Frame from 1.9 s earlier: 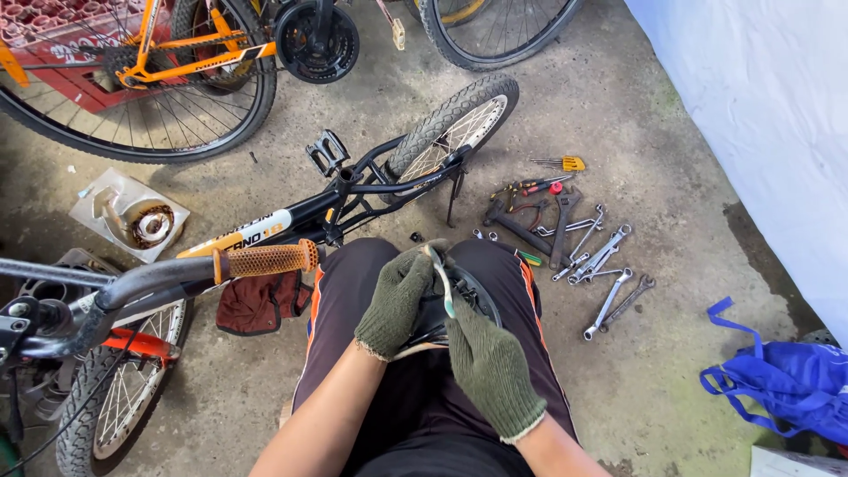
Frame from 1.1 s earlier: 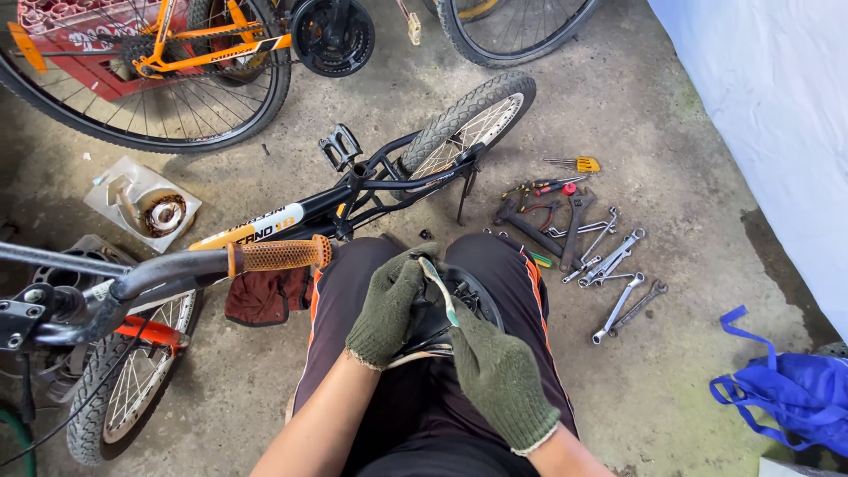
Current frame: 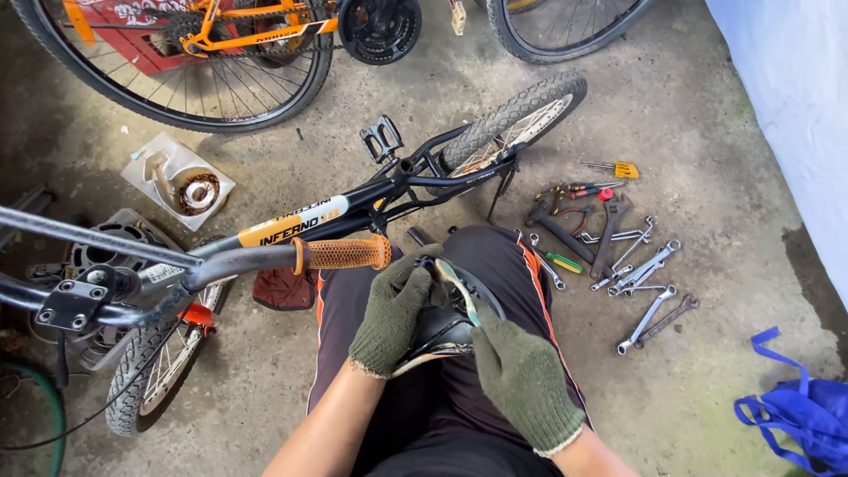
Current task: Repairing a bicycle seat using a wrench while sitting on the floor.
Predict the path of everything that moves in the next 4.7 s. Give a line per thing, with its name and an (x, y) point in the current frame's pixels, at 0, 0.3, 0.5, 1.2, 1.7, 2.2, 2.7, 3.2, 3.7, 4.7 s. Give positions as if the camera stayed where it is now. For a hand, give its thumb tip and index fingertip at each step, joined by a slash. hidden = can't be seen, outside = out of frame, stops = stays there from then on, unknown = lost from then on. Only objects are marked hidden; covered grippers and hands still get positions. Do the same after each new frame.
white and teal toothbrush: (468, 302) (463, 310) (461, 304) (497, 308) (503, 301) (486, 238) (467, 242) (473, 279) (465, 290) (467, 289)
black bicycle saddle: (443, 333) (445, 334) (446, 336) (459, 334) (460, 333) (455, 338) (447, 341) (448, 331) (444, 334) (441, 334)
small metal seat clamp: (429, 269) (429, 267) (441, 275) (437, 271) (436, 268) (456, 276) (448, 278) (440, 267) (426, 263) (430, 261)
left hand: (424, 276)/(439, 254) (427, 276)/(442, 256) (440, 281)/(454, 262) (433, 277)/(448, 258) (429, 277)/(442, 258) (449, 293)/(461, 278) (463, 294)/(459, 266) (438, 280)/(449, 253) (429, 277)/(442, 255) (428, 273)/(445, 259)
right hand: (474, 339)/(472, 305) (472, 348)/(470, 313) (470, 347)/(468, 309) (512, 348)/(509, 321) (514, 340)/(511, 313) (473, 284)/(472, 269) (474, 282)/(467, 289) (486, 309)/(483, 293) (479, 321)/(477, 306) (480, 321)/(480, 303)

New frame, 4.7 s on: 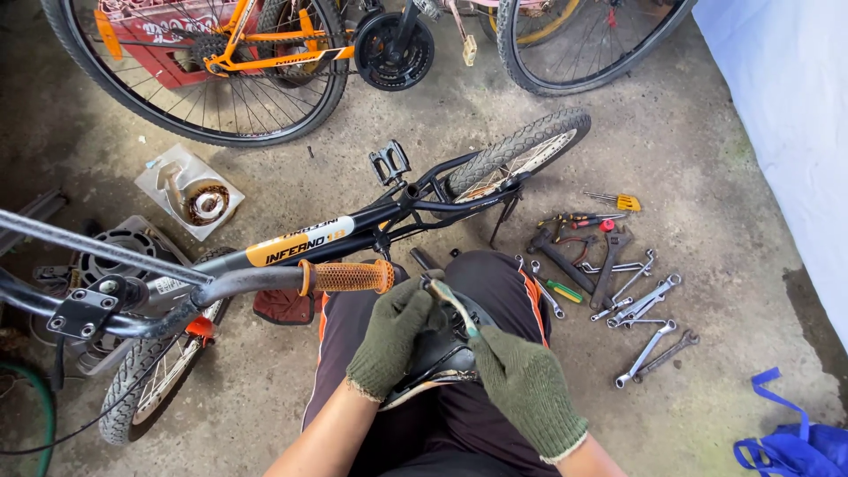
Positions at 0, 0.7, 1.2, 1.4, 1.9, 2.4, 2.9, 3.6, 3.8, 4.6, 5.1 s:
white and teal toothbrush: (464, 314) (466, 314) (453, 318) (464, 308) (464, 325) (502, 307) (460, 317) (472, 262) (466, 269) (479, 299) (486, 299)
small metal seat clamp: (428, 284) (439, 291) (427, 283) (442, 299) (431, 289) (414, 288) (430, 291) (453, 295) (448, 299) (456, 285) (462, 269)
left hand: (425, 296)/(443, 283) (438, 307)/(451, 291) (432, 294)/(445, 277) (437, 310)/(453, 303) (434, 307)/(451, 284) (413, 304)/(429, 288) (393, 321)/(409, 299) (459, 316)/(468, 300) (453, 313)/(464, 302) (457, 305)/(473, 277) (469, 287)/(483, 264)
right hand: (475, 346)/(476, 328) (474, 349)/(476, 333) (463, 354)/(471, 338) (471, 348)/(476, 325) (473, 360)/(477, 345) (506, 342)/(512, 325) (477, 341)/(473, 317) (464, 314)/(452, 335) (460, 313)/(454, 335) (489, 335)/(486, 316) (495, 338)/(494, 323)

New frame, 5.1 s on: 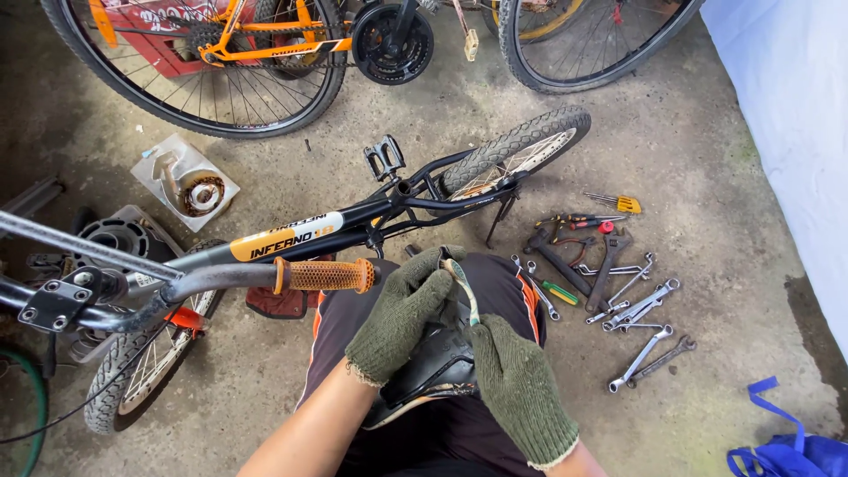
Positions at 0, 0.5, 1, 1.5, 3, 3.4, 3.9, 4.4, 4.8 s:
white and teal toothbrush: (470, 298) (479, 252) (476, 261) (478, 275) (464, 282) (461, 284) (472, 284) (465, 295) (474, 296)
small metal seat clamp: (445, 268) (463, 244) (453, 229) (454, 249) (444, 270) (440, 267) (449, 267) (440, 253) (447, 259)
left hand: (451, 285)/(468, 263) (468, 252)/(475, 257) (457, 244)/(472, 224) (454, 263)/(471, 243) (447, 288)/(457, 257) (446, 281)/(455, 255) (452, 281)/(465, 270) (449, 272)/(461, 248) (458, 282)/(471, 256)
right hand: (478, 338)/(477, 322) (483, 292)/(483, 283) (480, 295)/(483, 291) (480, 317)/(477, 306) (465, 327)/(466, 326) (461, 331)/(462, 325) (472, 325)/(475, 319) (466, 337)/(468, 335) (475, 336)/(479, 331)

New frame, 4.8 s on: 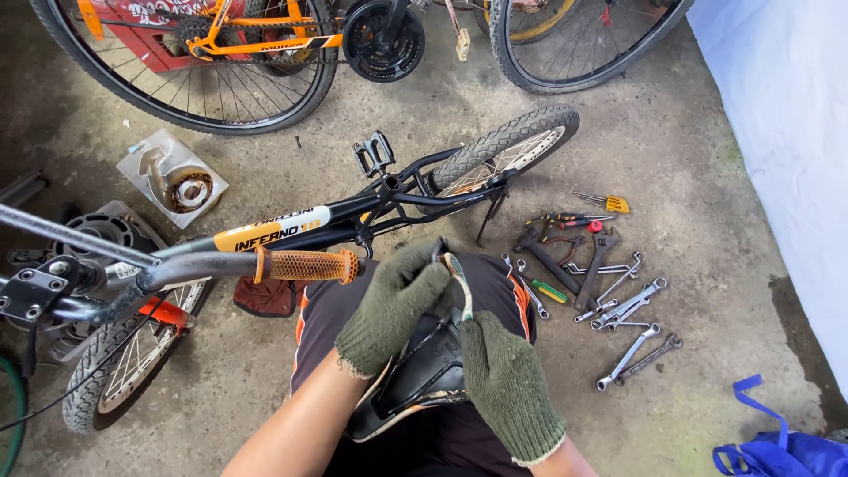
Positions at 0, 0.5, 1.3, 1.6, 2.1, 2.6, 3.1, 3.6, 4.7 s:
small metal seat clamp: (439, 253) (452, 266) (450, 262) (448, 266) (449, 268) (454, 270) (447, 267) (455, 267) (436, 258)
left hand: (449, 276)/(462, 251) (465, 288)/(474, 262) (456, 283)/(469, 255) (460, 286)/(473, 255) (457, 281)/(463, 277) (454, 286)/(470, 259) (457, 289)/(469, 264) (457, 297)/(468, 268) (436, 269)/(455, 253)

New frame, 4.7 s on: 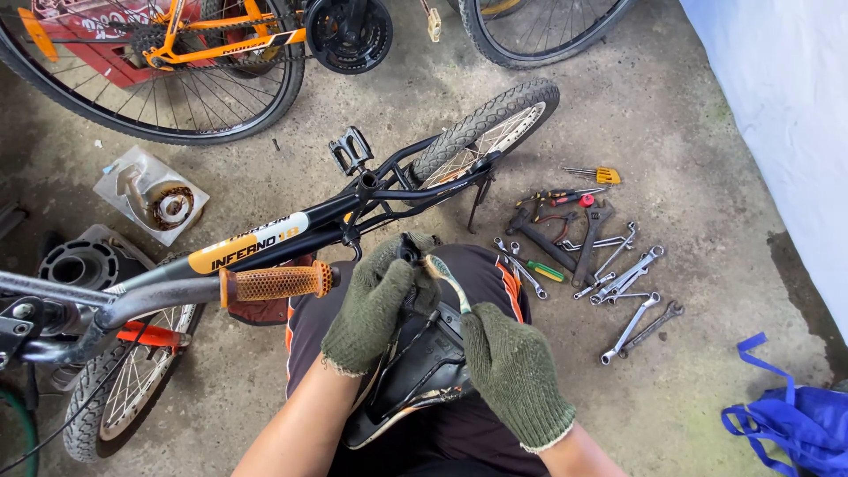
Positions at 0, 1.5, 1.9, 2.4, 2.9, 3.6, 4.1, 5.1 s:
white and teal toothbrush: (458, 290) (526, 264) (507, 269) (490, 239) (467, 245) (537, 262) (508, 284) hidden
small metal seat clamp: (409, 253) (393, 245) (395, 243) (409, 239) (414, 243) (403, 245) (399, 245) (425, 283)
left hand: (409, 265)/(430, 246) (391, 249)/(407, 234) (397, 251)/(409, 244) (404, 240)/(418, 252) (410, 246)/(424, 251) (405, 246)/(410, 247) (394, 249)/(404, 253) (411, 263)/(426, 280)
right hand: (466, 323)/(470, 319) (525, 272)/(530, 277) (506, 283)/(513, 282) (500, 264)/(498, 248) (477, 279)/(476, 257) (522, 277)/(531, 277) (509, 296)/(511, 296) (442, 272)/(443, 239)

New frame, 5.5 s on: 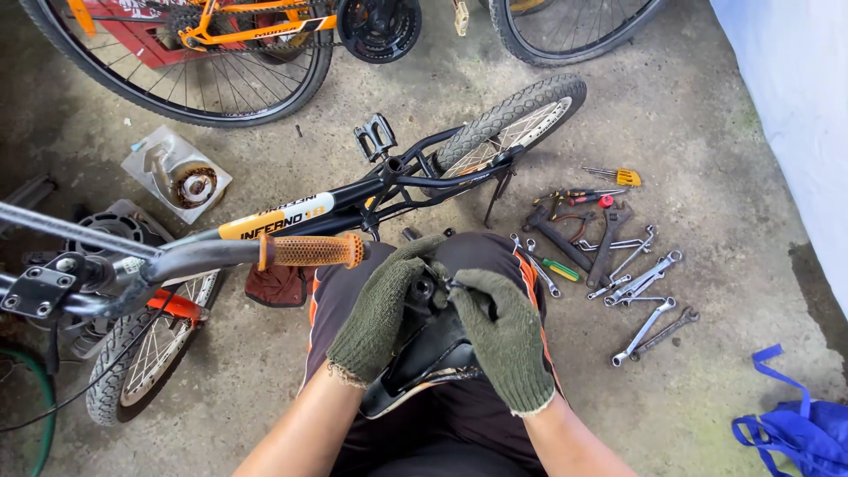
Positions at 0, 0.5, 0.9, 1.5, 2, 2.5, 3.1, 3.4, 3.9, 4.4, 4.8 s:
black bicycle saddle: (427, 352) (421, 353) (416, 360) (424, 357) (424, 354) (425, 350) (432, 351) (433, 351) (433, 348) (441, 349) (445, 352)
small metal seat clamp: (424, 286) (414, 297) (413, 294) (418, 294) (414, 296) (409, 311) (424, 313) (428, 305) (424, 303) (450, 300) (455, 298)
left hand: (411, 265)/(435, 242) (405, 272)/(425, 242) (397, 272)/(406, 242) (415, 294)/(401, 254) (418, 304)/(420, 281) (416, 326)/(420, 285) (433, 323)/(442, 303) (430, 319)/(437, 300) (421, 322)/(418, 278) (428, 336)/(442, 307) (434, 335)/(438, 304)
right hand: (456, 298)/(463, 276) (460, 315)/(450, 311) (419, 334)/(428, 300) (421, 344)/(428, 301) (452, 325)/(454, 307) (451, 313)/(459, 297) (463, 310)/(458, 296) (467, 309)/(460, 295) (465, 305)/(479, 283) (469, 304)/(475, 276) (457, 318)/(473, 292)

